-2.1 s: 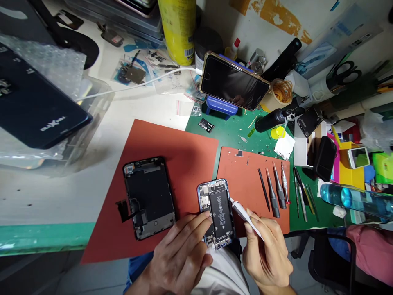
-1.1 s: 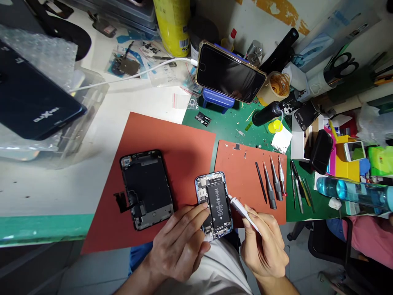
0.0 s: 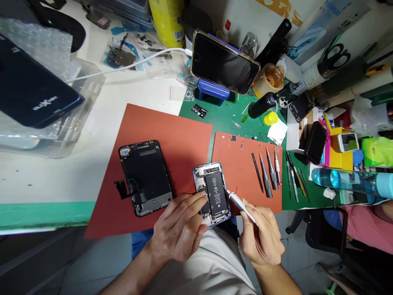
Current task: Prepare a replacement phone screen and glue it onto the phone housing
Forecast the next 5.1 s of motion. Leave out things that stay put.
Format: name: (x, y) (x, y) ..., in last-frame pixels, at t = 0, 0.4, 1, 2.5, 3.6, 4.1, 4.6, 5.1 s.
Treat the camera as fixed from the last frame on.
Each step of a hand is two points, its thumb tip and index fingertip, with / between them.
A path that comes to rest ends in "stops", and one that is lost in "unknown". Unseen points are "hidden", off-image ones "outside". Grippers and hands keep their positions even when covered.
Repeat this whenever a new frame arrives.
white glue tube: (240, 205) (241, 208) (241, 210) (239, 221) (241, 227) (242, 228) (244, 230) (246, 230)
right hand: (244, 212)/(248, 207) (245, 213)/(248, 209) (246, 217)/(250, 214) (243, 229)/(248, 228) (243, 235)/(251, 233) (245, 237)/(252, 237) (248, 240)/(251, 235) (250, 238)/(255, 236)

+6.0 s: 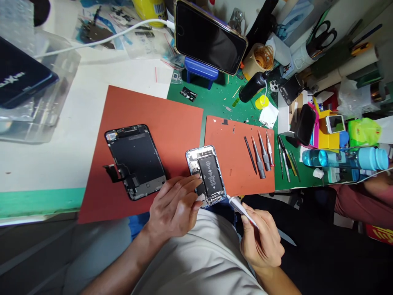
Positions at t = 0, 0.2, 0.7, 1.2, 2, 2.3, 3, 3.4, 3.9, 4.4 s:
white glue tube: (241, 210) (242, 210) (243, 211) (245, 210) (253, 242) (254, 240) (253, 236) (258, 236) stops
small white glue cap: hidden hidden hidden hidden (251, 254) (256, 255) (297, 243) (283, 243) (283, 241) (282, 240)
left hand: (198, 202)/(199, 203) (198, 202)/(200, 203) (198, 203)/(199, 203) (197, 201)/(199, 203) (262, 272)/(256, 266) (260, 261)/(251, 259) (235, 245)/(263, 247) (234, 247)/(268, 248) stops
right hand: (246, 216)/(248, 212) (247, 217)/(248, 212) (246, 218)/(249, 212) (247, 219)/(251, 213) (254, 239)/(242, 226) (260, 268)/(261, 246) (298, 248)/(284, 231) (298, 242)/(278, 230) (295, 238)/(277, 228) (294, 236)/(276, 228)

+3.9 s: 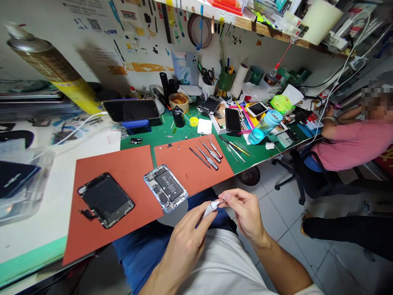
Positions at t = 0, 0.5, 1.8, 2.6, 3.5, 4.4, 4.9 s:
white glue tube: (211, 209) (211, 208) (214, 209) (204, 166) hidden hidden hidden
open phone housing with battery: (166, 188) (166, 188) (166, 188) (166, 188) (166, 188) (154, 193) (123, 201)
small white glue cap: (222, 201) (222, 201) (223, 204) (221, 172) hidden hidden hidden
left hand: (194, 226)/(219, 211) (193, 226)/(218, 211) (195, 222)/(220, 213) (190, 210)/(208, 200) (154, 261)/(169, 249) (143, 230)/(158, 218) (118, 230)/(134, 216)
right hand: (224, 193)/(220, 196) (224, 193)/(220, 196) (223, 200)/(225, 207) (221, 165)/(223, 185) (203, 168)/(207, 172) (176, 181)/(175, 172) (159, 167)/(162, 166)

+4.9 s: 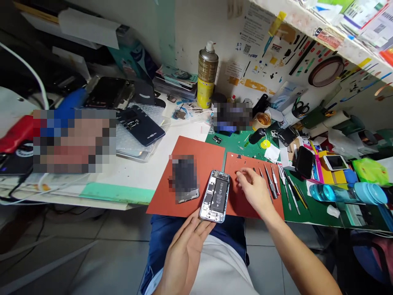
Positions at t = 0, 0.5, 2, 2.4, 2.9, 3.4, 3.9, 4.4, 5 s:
open phone housing with battery: (216, 197) (206, 203) (177, 197) (177, 197) (208, 190) (221, 187) (220, 186) (208, 176) (212, 181)
black replacement phone screen: (185, 179) (185, 179) (185, 179) (183, 181) (163, 169) (133, 152) (154, 161) (183, 151) (211, 153)
left hand: (196, 214)/(201, 206) (190, 215)/(196, 208) (166, 215)/(172, 195) (160, 218)/(163, 195) (170, 188)/(178, 193) (140, 158)/(135, 153) (159, 169)/(158, 164) (177, 163)/(181, 157) (200, 158)/(209, 151)
right hand: (235, 175)/(234, 173) (228, 192)/(197, 185) (194, 173)/(196, 170) (182, 180)/(189, 182) (189, 187)/(191, 197) (235, 199)/(222, 172) (230, 200)/(211, 173) (205, 187)/(219, 157) (211, 157)/(219, 165)

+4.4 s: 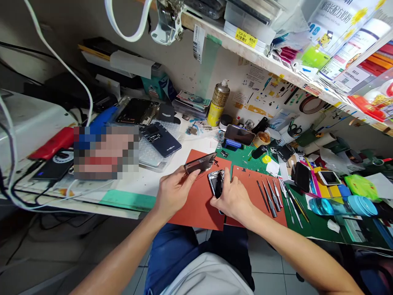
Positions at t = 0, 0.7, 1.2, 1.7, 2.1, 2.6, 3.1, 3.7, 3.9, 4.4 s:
black replacement phone screen: (200, 162) (223, 164) (226, 165) (223, 162) (224, 161) (224, 163) stops
left hand: (197, 172)/(199, 167) (215, 169)/(223, 163) (218, 168)/(224, 163) (218, 166)/(221, 162) (218, 166)/(223, 161) (216, 166)/(222, 160) stops
right hand: (215, 197)/(227, 169) (224, 168)/(229, 175) (225, 173)/(230, 176) (224, 174)/(227, 180) (223, 175)/(228, 178) (225, 173)/(226, 176) (225, 172)/(224, 177) stops

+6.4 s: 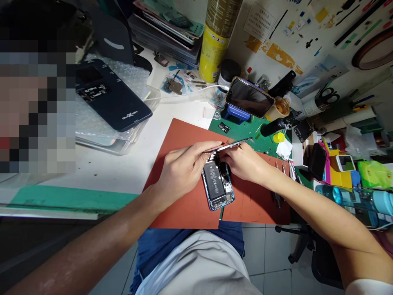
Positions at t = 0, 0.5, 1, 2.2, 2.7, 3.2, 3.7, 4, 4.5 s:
open phone housing with battery: (218, 183) (218, 183) (218, 183) (218, 183) (218, 183) (218, 183) (218, 183) (217, 186) (220, 193)
black replacement phone screen: (228, 145) (228, 145) (228, 145) (227, 145) (228, 146) (229, 146) (231, 148) (235, 156) (235, 175)
left hand: (210, 151)/(217, 145) (209, 151)/(218, 144) (208, 151)/(218, 145) (208, 150)/(218, 143) (209, 150)/(220, 144) (208, 150)/(220, 143) (211, 153)/(224, 146) (211, 159)/(231, 152) (210, 175)/(232, 168)
right hand: (230, 157)/(224, 163) (228, 156)/(220, 160) (228, 155)/(221, 159) (231, 154)/(233, 157) (225, 160)/(231, 166) (224, 162)/(228, 164) (233, 165)/(235, 170) (206, 210)/(229, 184) (226, 206)/(228, 181)

